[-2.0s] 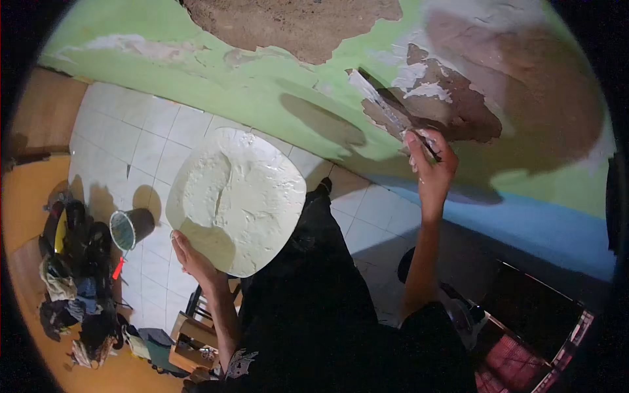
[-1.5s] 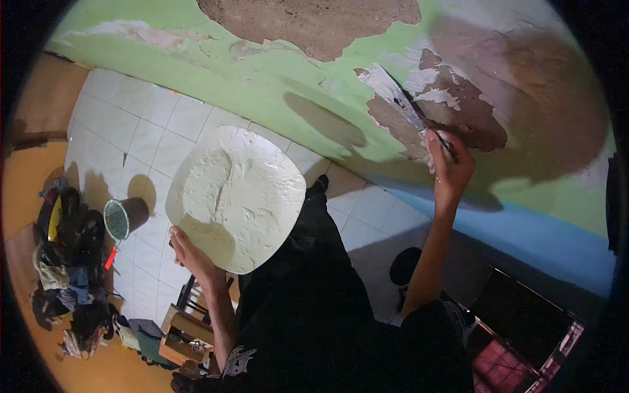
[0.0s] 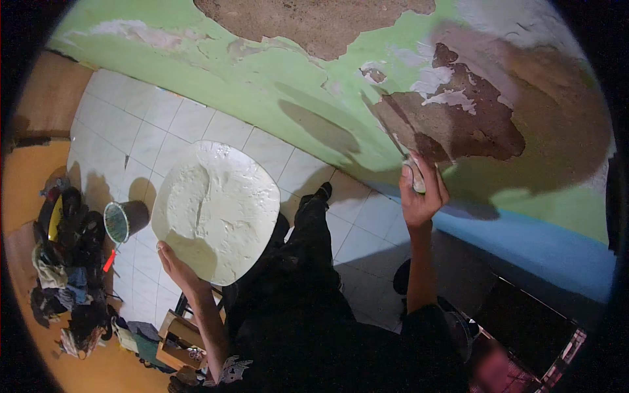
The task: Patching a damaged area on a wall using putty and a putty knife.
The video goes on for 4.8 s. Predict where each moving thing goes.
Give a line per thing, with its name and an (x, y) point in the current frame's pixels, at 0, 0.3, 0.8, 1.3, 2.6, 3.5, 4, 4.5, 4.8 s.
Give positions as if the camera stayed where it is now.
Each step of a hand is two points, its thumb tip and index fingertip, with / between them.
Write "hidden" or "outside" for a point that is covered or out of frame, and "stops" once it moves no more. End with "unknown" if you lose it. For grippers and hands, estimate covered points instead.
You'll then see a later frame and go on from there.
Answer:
white plate with putty: (215, 212) (216, 211) (219, 211) (218, 210) (243, 237) (256, 224) (244, 217) (231, 220) (224, 217)
putty knife with green handle: (403, 152) (387, 108) (414, 134) (420, 124) (304, 213) (332, 210) (409, 173) (418, 153) (428, 180)
left hand: (161, 245)/(171, 234) (162, 243)/(173, 231) (163, 243)/(173, 232) (163, 242)/(173, 230) (163, 249)/(182, 241) (169, 238)/(189, 231) (163, 230)/(181, 221) (153, 233)/(172, 227) (150, 230)/(168, 223)
right hand: (409, 165)/(415, 153) (403, 134)/(405, 124) (430, 158)/(434, 147) (435, 152)/(440, 141) (346, 224)/(338, 208) (364, 235)/(373, 218) (421, 221)/(435, 203) (428, 205)/(446, 192) (434, 220)/(448, 207)

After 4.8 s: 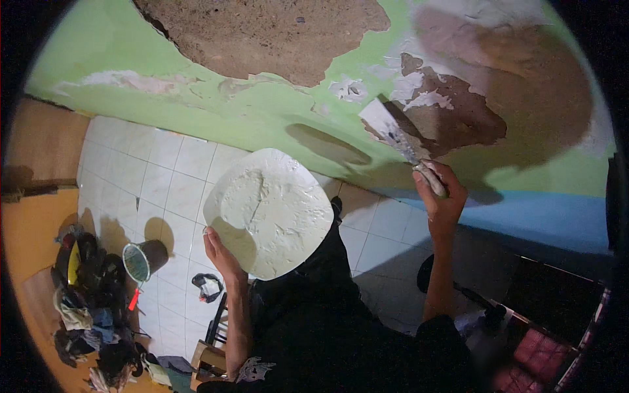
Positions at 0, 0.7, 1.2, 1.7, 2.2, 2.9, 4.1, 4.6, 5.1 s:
putty knife with green handle: (404, 146) (412, 131) (414, 114) (385, 119) (409, 119) (394, 110) (416, 112) (400, 108) (391, 99)
left hand: (208, 229)/(221, 225) (210, 235)/(221, 228) (211, 238)/(221, 231) (211, 238)/(221, 231) (213, 243)/(222, 236) (209, 241)/(218, 234) stops
right hand: (417, 172)/(424, 161) (430, 151)/(436, 139) (430, 133)/(437, 119) (403, 141)/(401, 130) (428, 142)/(423, 132) (425, 128)/(410, 116) (432, 130)/(438, 120) (417, 126)/(423, 115) (399, 105)/(417, 78)

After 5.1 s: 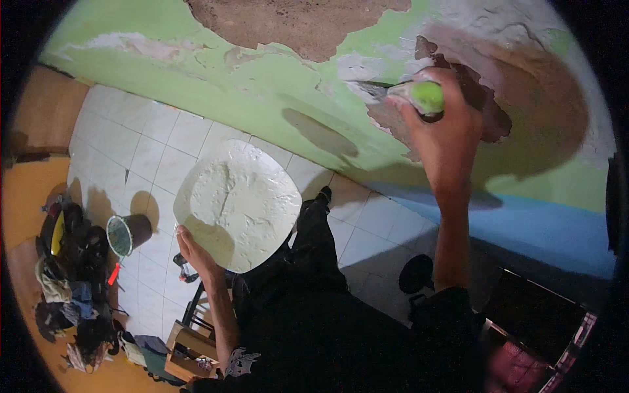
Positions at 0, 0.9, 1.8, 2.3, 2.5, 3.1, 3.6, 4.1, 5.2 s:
white plate with putty: (237, 205) (235, 208) (235, 206) (238, 207) (240, 204) (238, 203) (238, 203) (256, 199) (254, 203)
putty knife with green handle: (389, 93) (374, 77) (399, 81) (379, 77) (449, 80) (460, 142) (423, 140) (350, 142) (321, 168)
left hand: (180, 229)/(192, 220) (190, 240)/(197, 232) (188, 236)/(196, 228) (183, 233)/(192, 225) (184, 229)/(195, 221) (182, 224)/(192, 215) (176, 223)/(186, 212) (182, 214)/(198, 209) (185, 225)/(203, 219)
right hand: (398, 102)/(423, 73) (371, 85)/(389, 70) (404, 87)/(429, 74) (390, 86)/(410, 66) (436, 83)/(468, 80) (486, 176)/(495, 170) (453, 171)/(467, 157) (386, 121)/(396, 113) (357, 155)/(366, 145)

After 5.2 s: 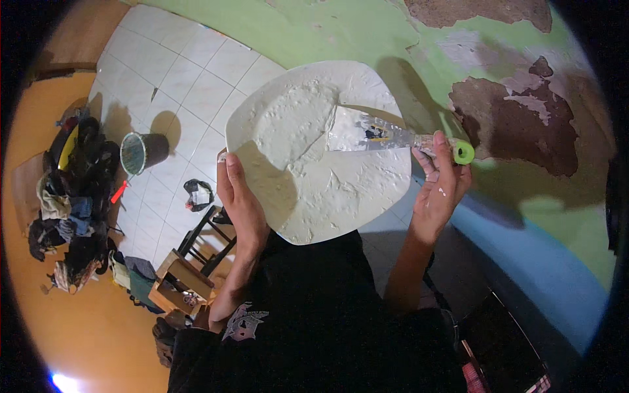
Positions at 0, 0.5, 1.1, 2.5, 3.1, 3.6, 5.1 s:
white plate with putty: (317, 151) (314, 154) (321, 143) (293, 122) (293, 126) (297, 129) (292, 133)
putty knife with green handle: (400, 139) (387, 153) (415, 153) (481, 100) (489, 119) (504, 84) (529, 63)
left hand: (229, 156)/(249, 153) (228, 154)/(244, 148) (227, 140)/(247, 140) (218, 131)/(229, 124) (216, 137)/(232, 132) (223, 138)/(238, 134) (224, 145)/(238, 141)
right hand: (443, 140)/(451, 134) (411, 173)/(426, 156) (432, 182)/(450, 170) (495, 125)/(491, 128) (502, 147)/(509, 146) (511, 99)/(535, 100) (541, 64)/(568, 64)

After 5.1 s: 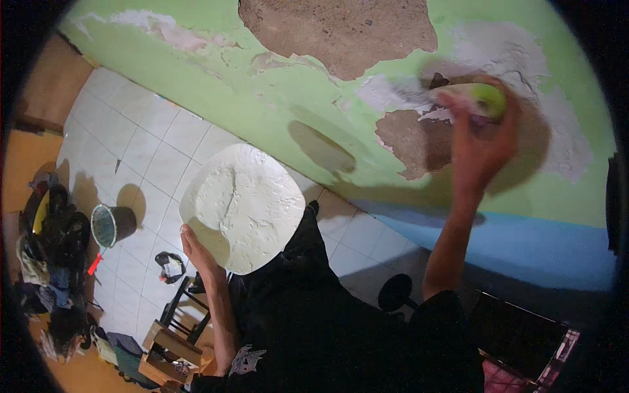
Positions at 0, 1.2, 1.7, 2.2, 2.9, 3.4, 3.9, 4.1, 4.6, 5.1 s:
putty knife with green handle: (440, 97) (415, 73) (333, 29) (318, 54) (328, 47) (351, 22) (343, 67) (318, 73) (413, 145) (405, 135)
right hand: (453, 93)/(484, 78) (426, 56)/(452, 30) (338, 42)/outside (294, 37)/(276, 7) (293, 12)/outside outside (311, 54)/(299, 32) (310, 82)/(294, 54) (416, 188)/(434, 188) (414, 167)/(420, 170)

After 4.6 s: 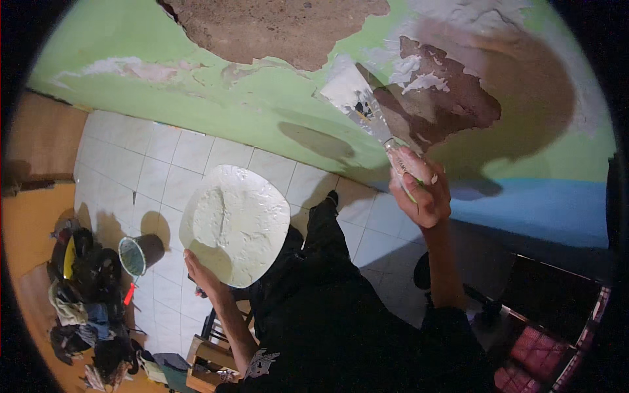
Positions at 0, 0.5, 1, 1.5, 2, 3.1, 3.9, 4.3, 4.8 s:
white plate with putty: (235, 226) (234, 226) (234, 225) (235, 227) (238, 226) (244, 222) (245, 220) (253, 219) (248, 219)
putty knife with green handle: (379, 130) (378, 119) (380, 119) (382, 118) (394, 140) (424, 158) (435, 140) (455, 162) (472, 146)
left hand: (187, 252)/(195, 242) (187, 253)/(195, 242) (187, 252)/(196, 242) (188, 252)/(196, 241) (188, 250)/(196, 239) (188, 244)/(199, 233) (190, 241)/(202, 228) stops
right hand: (396, 174)/(408, 174) (396, 150)/(400, 153) (395, 154)/(404, 160) (390, 154)/(399, 158) (401, 178)/(405, 177) (431, 200)/(441, 207) (439, 194)/(455, 203) (456, 214)/(469, 227) (485, 206)/(497, 227)

